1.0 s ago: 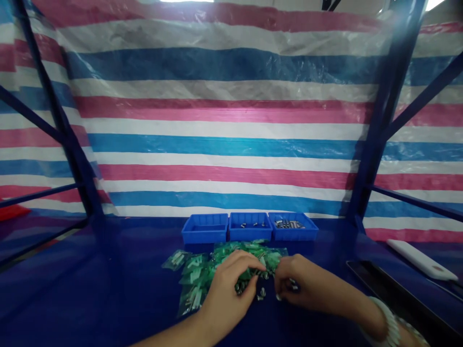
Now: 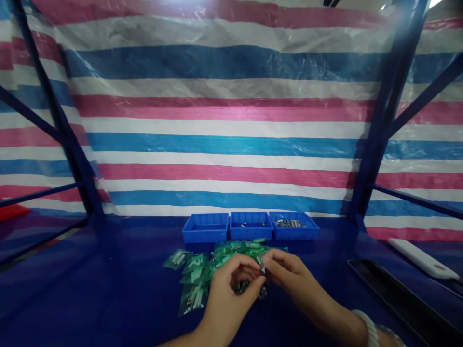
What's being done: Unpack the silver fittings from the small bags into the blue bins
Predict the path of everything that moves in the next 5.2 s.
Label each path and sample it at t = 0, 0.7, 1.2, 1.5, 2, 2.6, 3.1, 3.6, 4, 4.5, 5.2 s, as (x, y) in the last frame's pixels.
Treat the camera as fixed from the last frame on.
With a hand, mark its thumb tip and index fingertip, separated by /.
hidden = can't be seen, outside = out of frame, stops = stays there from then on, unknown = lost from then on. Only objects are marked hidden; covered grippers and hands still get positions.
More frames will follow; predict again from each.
small silver fitting: (263, 270) (257, 217) hidden hidden hidden hidden hidden hidden hidden hidden hidden
small silver fitting: hidden hidden (263, 287) (260, 277) (265, 274) (261, 269) hidden hidden hidden hidden hidden
small silver fitting: hidden hidden hidden hidden hidden hidden hidden (264, 269) (261, 271) (262, 267) (261, 246)
left hand: (263, 280)/(261, 275) (254, 223)/(257, 218) (249, 263)/(262, 259) (261, 284)/(263, 280) (274, 281)/(265, 276) (260, 276)/(261, 269) (252, 222)/(255, 214) (250, 268)/(259, 261) (265, 272)/(261, 267) (267, 279)/(263, 265) (259, 246)/(263, 244)
right hand: (261, 259)/(264, 276) (269, 247)/(271, 265) (264, 285)/(260, 290) (260, 275)/(265, 277) (271, 275)/(268, 273) (264, 273)/(265, 280) (267, 292)/(257, 290) (266, 278)/(261, 273) (264, 273)/(262, 274) (268, 268)/(263, 268) (259, 266)/(256, 274)

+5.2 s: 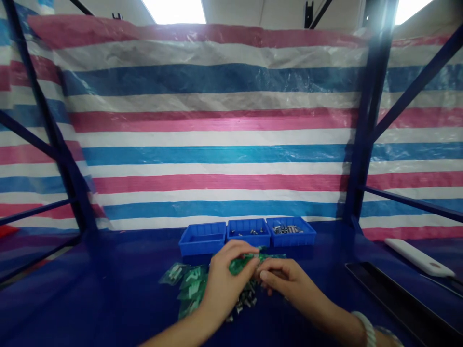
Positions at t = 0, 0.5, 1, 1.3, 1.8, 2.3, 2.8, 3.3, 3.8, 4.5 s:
small silver fitting: hidden hidden (263, 286) (260, 281) (260, 280) (255, 260) hidden hidden hidden hidden
small silver fitting: hidden hidden hidden hidden hidden hidden hidden (265, 282) (261, 282) (249, 221)
left hand: (256, 256)/(261, 252) (236, 242)/(231, 225) (243, 269)/(240, 254) (259, 285)/(259, 279) (263, 297)/(262, 281) (253, 259)/(257, 258) (243, 231)/(252, 224) (245, 274)/(250, 269) (267, 307)/(266, 290) (248, 227)/(250, 221)
right hand: (258, 276)/(255, 285) (259, 309)/(254, 307) (266, 291)/(261, 288) (264, 281)/(258, 282) (264, 277)/(264, 286) (265, 258)/(260, 278) (285, 292)/(278, 295) (270, 281)/(262, 283) (264, 283)/(264, 284) (273, 250)/(269, 257)

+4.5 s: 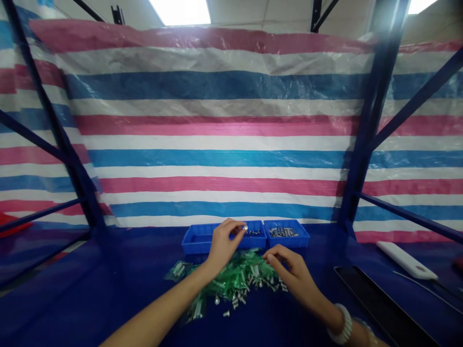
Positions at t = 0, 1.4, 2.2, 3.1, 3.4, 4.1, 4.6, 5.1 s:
small silver fitting: hidden (253, 284) (250, 231) hidden hidden hidden hidden hidden
small silver fitting: hidden hidden hidden (252, 274) (253, 279) (247, 231) hidden hidden
left hand: (245, 233)/(248, 228) (252, 293)/(255, 282) (247, 236)/(255, 231) (250, 274)/(251, 271) (250, 271)/(252, 280) (246, 236)/(250, 234) (243, 255)/(252, 251) (235, 258)/(243, 257)
right hand: (267, 257)/(263, 262) (256, 284)/(258, 285) (263, 267)/(259, 271) (257, 280)/(249, 286) (257, 281)/(255, 282) (265, 255)/(263, 270) (278, 290)/(276, 288) (289, 294)/(288, 288)

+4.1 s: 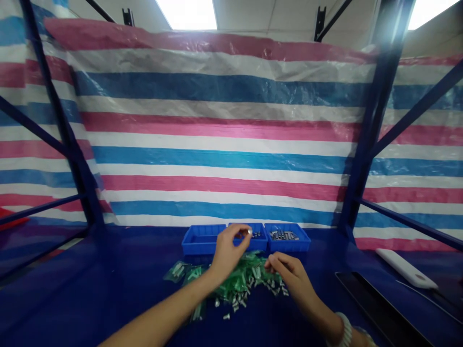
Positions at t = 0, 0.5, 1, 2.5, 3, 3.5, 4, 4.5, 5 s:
small silver fitting: hidden hidden hidden (264, 288) (263, 293) (260, 276) (256, 236) hidden hidden
small silver fitting: hidden hidden hidden hidden hidden hidden (303, 306) (282, 302) (259, 297)
left hand: (249, 237)/(253, 234) (245, 256)/(254, 252) (237, 258)/(246, 257) (268, 293)/(262, 287) (262, 285)/(262, 291) (258, 281)/(260, 276) (253, 241)/(257, 239) (239, 261)/(246, 253) (266, 305)/(261, 296)
right hand: (268, 256)/(265, 271) (280, 293)/(278, 291) (291, 297)/(290, 292) (269, 291)/(263, 292) (266, 297)/(261, 299) (260, 279)/(259, 282) (280, 271)/(276, 272) (296, 297)/(287, 298) (258, 302)/(260, 300)

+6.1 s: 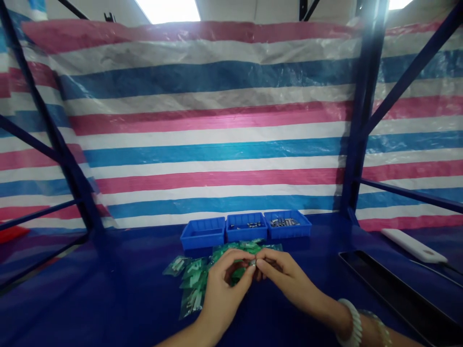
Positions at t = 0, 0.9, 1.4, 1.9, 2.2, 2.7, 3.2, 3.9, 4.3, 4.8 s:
small silver fitting: hidden hidden (259, 284) (256, 280) (253, 272) (247, 222) hidden hidden hidden hidden
small silver fitting: hidden hidden hidden hidden hidden hidden hidden (262, 262) (254, 270) (253, 262)
left hand: (253, 266)/(255, 262) (234, 258)/(241, 253) (259, 291)/(259, 287) (255, 282)/(255, 281) (256, 284)/(254, 275) (247, 226)/(248, 223) (244, 256)/(251, 249) (244, 265)/(252, 262) (248, 285)/(257, 265) (255, 269)/(254, 263)
right hand: (256, 259)/(256, 274) (290, 273)/(283, 278) (269, 287)/(263, 289) (262, 283)/(254, 284) (253, 271)/(258, 278) (260, 247)/(259, 255) (273, 278)/(275, 274) (261, 264)/(257, 262) (259, 269)/(253, 273) (252, 256)/(255, 271)

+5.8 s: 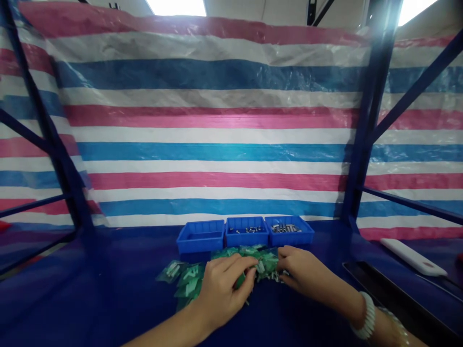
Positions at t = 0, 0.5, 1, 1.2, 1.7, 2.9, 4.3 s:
small silver fitting: hidden hidden (262, 282) (260, 282) (259, 260) hidden hidden
left hand: (252, 270)/(259, 267) (252, 275)/(260, 272) (264, 293)/(268, 286) (268, 292)/(268, 288) (254, 260)/(257, 260) (253, 282)/(261, 276) (261, 283)/(266, 269)
right hand: (282, 274)/(281, 278) (283, 276)/(278, 283) (262, 281)/(262, 284) (263, 279)/(268, 281) (263, 264)/(262, 272) (269, 276)/(270, 277) (270, 275)/(264, 275)

